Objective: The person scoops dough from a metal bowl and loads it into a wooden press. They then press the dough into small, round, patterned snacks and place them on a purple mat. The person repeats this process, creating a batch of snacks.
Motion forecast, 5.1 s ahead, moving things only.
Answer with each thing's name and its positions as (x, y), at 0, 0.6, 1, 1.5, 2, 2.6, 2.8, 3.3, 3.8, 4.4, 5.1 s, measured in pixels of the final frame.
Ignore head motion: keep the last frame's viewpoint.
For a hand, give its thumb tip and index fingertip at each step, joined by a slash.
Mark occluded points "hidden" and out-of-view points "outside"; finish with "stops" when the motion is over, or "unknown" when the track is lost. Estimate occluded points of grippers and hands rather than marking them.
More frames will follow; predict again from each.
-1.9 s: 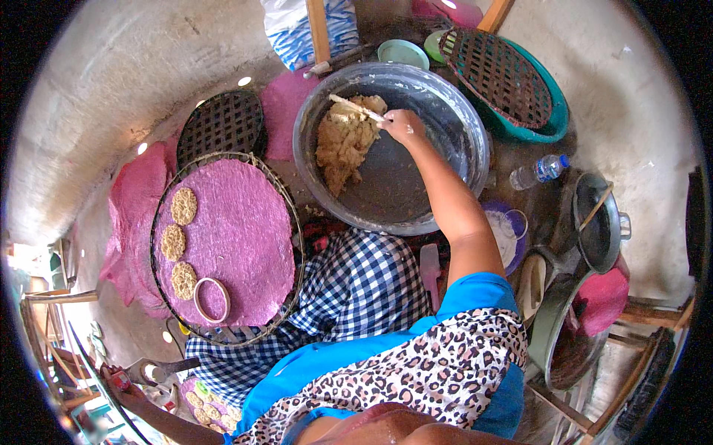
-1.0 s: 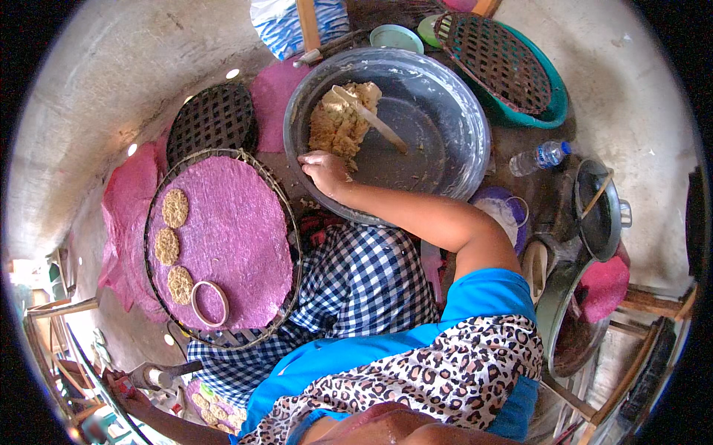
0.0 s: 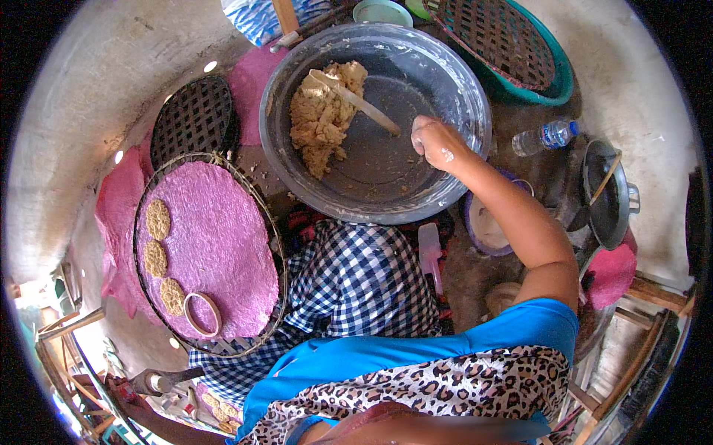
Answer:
wooden press body with red tube: (114, 398) (117, 400) (115, 406) (120, 408) (121, 411) (129, 414) (129, 416) (128, 421) (131, 416) (134, 420) (125, 423)
wooden press plunger with white peg: (154, 383) (158, 385) (156, 388) (159, 390) (160, 392) (163, 393) (163, 394) (160, 399) (163, 394) (166, 396) (154, 399)
long pale spatula: (359, 103) (359, 103) (359, 103) (359, 103) (359, 103) (359, 103) (359, 103) (350, 95) (374, 64) (388, 65) (388, 65)
left hand: (112, 393)/(107, 382) (113, 392)/(107, 382) (118, 397)/(111, 387) (122, 402)/(115, 392) (125, 408)/(120, 397) (126, 409)/(121, 398) (127, 409)/(121, 399) (133, 422)/(123, 407) (130, 412)/(124, 401) (131, 412)/(126, 402) (125, 417)/(115, 403)
right hand: (420, 147)/(421, 145) (292, 183)/(285, 175) (345, 177)/(358, 158) (352, 226)/(357, 200) (288, 160)/(273, 136) (388, 154)/(383, 153) (411, 139)/(412, 138) (370, 107)/(372, 98) (402, 56)/(405, 53) (310, 107)/(314, 75) (301, 88)/(294, 76)

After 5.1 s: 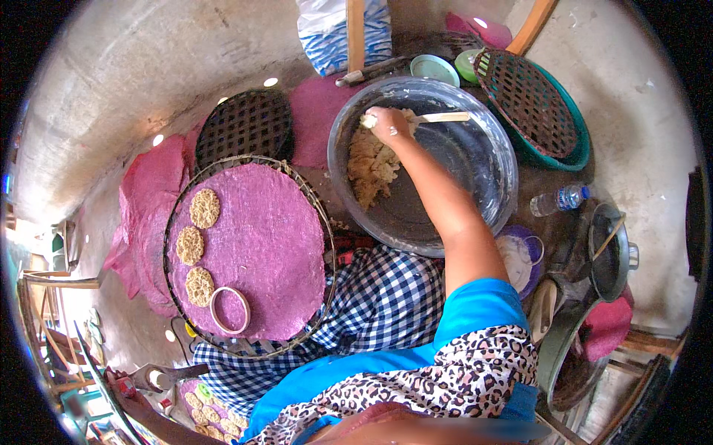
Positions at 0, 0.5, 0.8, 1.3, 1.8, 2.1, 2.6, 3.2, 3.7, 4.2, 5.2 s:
wooden press body with red tube: (111, 392) (113, 391) (111, 393) (115, 398) (113, 394) (116, 395) (139, 392) (225, 425) (183, 425) (247, 408) (230, 381)
wooden press plunger with white peg: (155, 377) (157, 377) (156, 379) (156, 380) (158, 377) (163, 379) (187, 390) (232, 416) (285, 437) (297, 395) (286, 410)
small lump of dough: (369, 120) (387, 109) (390, 118) (364, 206) (373, 217) (365, 204) (349, 230) (218, 430) (178, 387) (256, 374) hidden
left hand: (114, 385)/(106, 367) (107, 378)/(103, 365) (109, 385)/(107, 372) (114, 387)/(109, 375) (114, 384)/(109, 373) (118, 388)/(113, 376) (140, 379)/(136, 366) (225, 426)/(204, 407) (213, 442)/(197, 422) (253, 414)/(241, 399) (240, 391)/(226, 386)
right hand: (373, 123)/(369, 112) (390, 114)/(391, 98) (382, 103)/(386, 100) (350, 191)/(353, 167) (382, 214)/(366, 204) (356, 189)/(352, 164) (348, 244)/(339, 212) outside (271, 432)/(252, 412) (287, 390)/(267, 372) (269, 409)/(255, 379)

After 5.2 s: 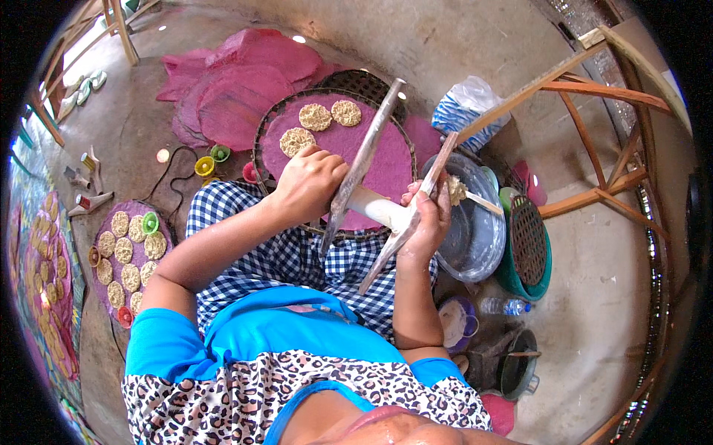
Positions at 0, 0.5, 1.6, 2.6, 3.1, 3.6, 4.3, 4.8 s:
wooden press body with red tube: (359, 172) (360, 200) (321, 167) (325, 158) (310, 156) (303, 132) (355, 152) (393, 187)
wooden press plunger with white peg: (402, 219) (380, 232) (345, 153) (344, 149) (329, 135) (329, 122) (381, 160) (414, 205)
pale pink ring mold: (310, 171) (310, 171) (310, 171) (310, 171) (310, 171) (308, 181) (317, 168) (345, 198)
left hand: (337, 192)/(343, 174) (352, 199)/(355, 190) (326, 178)/(350, 185) (331, 175)/(352, 198) (328, 178)/(331, 206) (320, 163)/(329, 194) (348, 184)/(352, 238) (371, 210)/(372, 267)
right hand: (419, 198)/(427, 175) (414, 164)/(415, 130) (318, 88)/(327, 122) (320, 77)/(327, 109) (346, 108)/(313, 121) (312, 177)/(332, 142) (305, 189)/(334, 141) (347, 215)/(372, 181)

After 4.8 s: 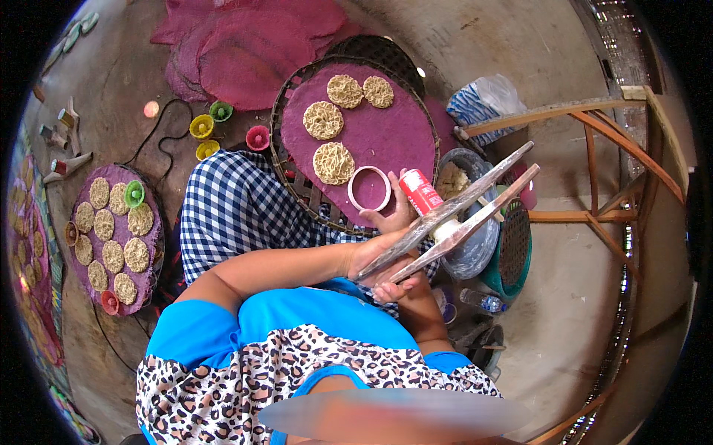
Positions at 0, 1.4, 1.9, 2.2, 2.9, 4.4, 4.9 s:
wooden press body with red tube: (439, 209) (437, 228) (389, 181) (395, 182) (438, 112) (235, 19) (207, 32)
wooden press plunger with white peg: (457, 233) (445, 254) (424, 166) (429, 165) (411, 204) (271, 127) (256, 132)
pale pink ring mold: (369, 189) (319, 144) stops
small lump of dough: (333, 162) (317, 102) stops
small lump of dough: hidden hidden hidden hidden hidden (435, 195) (441, 211)
left hand: (411, 224)/(408, 287) (406, 234)/(429, 217) (405, 172)/(409, 158) (402, 178)/(408, 163) (443, 131)/(453, 121) (247, 58)/(251, 36) (223, 59)/(230, 36)
right hand: (370, 210)/(401, 177) (494, 213)/(473, 190) (423, 207)/(429, 184) (424, 207)/(411, 196) (437, 208)/(394, 224) (439, 185)/(438, 188) (445, 201)/(438, 196)

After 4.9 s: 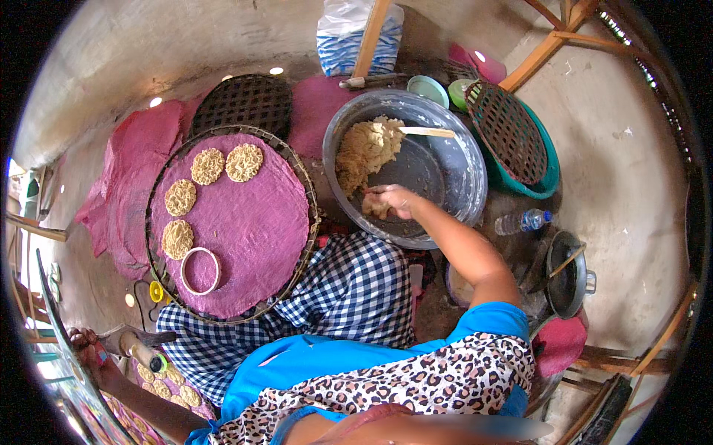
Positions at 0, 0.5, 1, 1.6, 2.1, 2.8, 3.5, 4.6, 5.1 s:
wooden press body with red tube: (76, 350) (77, 342) (71, 341) (70, 337) (74, 338) (119, 334) (188, 359) (195, 354) (192, 353)
wooden press plunger with white peg: (134, 345) (136, 336) (134, 333) (135, 332) (139, 334) (163, 360) hidden hidden (224, 400)
small lump of dough: (375, 206) (351, 188) (343, 175) (344, 178) (351, 192) (375, 195) (222, 430) (158, 401) (170, 370)
left hand: (89, 347)/(81, 334) (86, 346)/(77, 323) (85, 339)/(74, 319) (90, 340)/(82, 321) (96, 340)/(86, 322) (153, 325)/(129, 296) (191, 361)/(175, 339) (210, 360)/(188, 328) (203, 355)/(183, 324)
right hand: (367, 194)/(362, 191) (350, 165)/(343, 155) (339, 161)/(346, 136) (340, 161)/(345, 137) (352, 179)/(344, 171) (383, 188)/(380, 166) (220, 425)/(164, 392) (156, 405)/(125, 373) (176, 377)/(159, 361)

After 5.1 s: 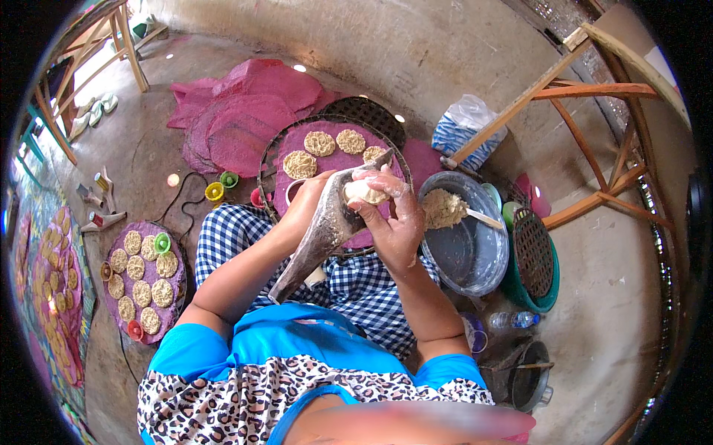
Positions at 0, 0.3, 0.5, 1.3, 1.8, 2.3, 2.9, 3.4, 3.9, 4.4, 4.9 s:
wooden press body with red tube: (336, 211) (336, 216) (339, 221) (341, 132) (372, 169) (349, 216) (337, 224) (365, 209) (324, 209) (322, 210) (326, 194)
wooden press plunger with white peg: (312, 274) (309, 275) (296, 263) (363, 215) (372, 271) (401, 243) (360, 261) (403, 239) (359, 193) (353, 188) (355, 177)
small lump of dough: (365, 191) (365, 206) (370, 214) (324, 125) (376, 156) (353, 219) hidden hidden hidden hidden (302, 214)
left hand: (358, 215)/(356, 187) (355, 226)/(357, 193) (353, 227)/(356, 195) (344, 167)/(353, 152) (379, 199)/(400, 175) (346, 226)/(349, 203) (321, 236)/(331, 220) (324, 218)/(385, 257) (323, 220)/(371, 239) (318, 215)/(359, 227) (319, 204)/(359, 224)
right hand: (354, 202)/(373, 177) (358, 224)/(379, 188) (368, 226)/(390, 189) (442, 199)/(460, 189) (398, 234)/(360, 228) (421, 203)/(411, 191) (371, 219)/(411, 189) (462, 143)/(408, 110) (348, 132)/(336, 145) (329, 117)/(336, 152) (338, 99)/(340, 137)

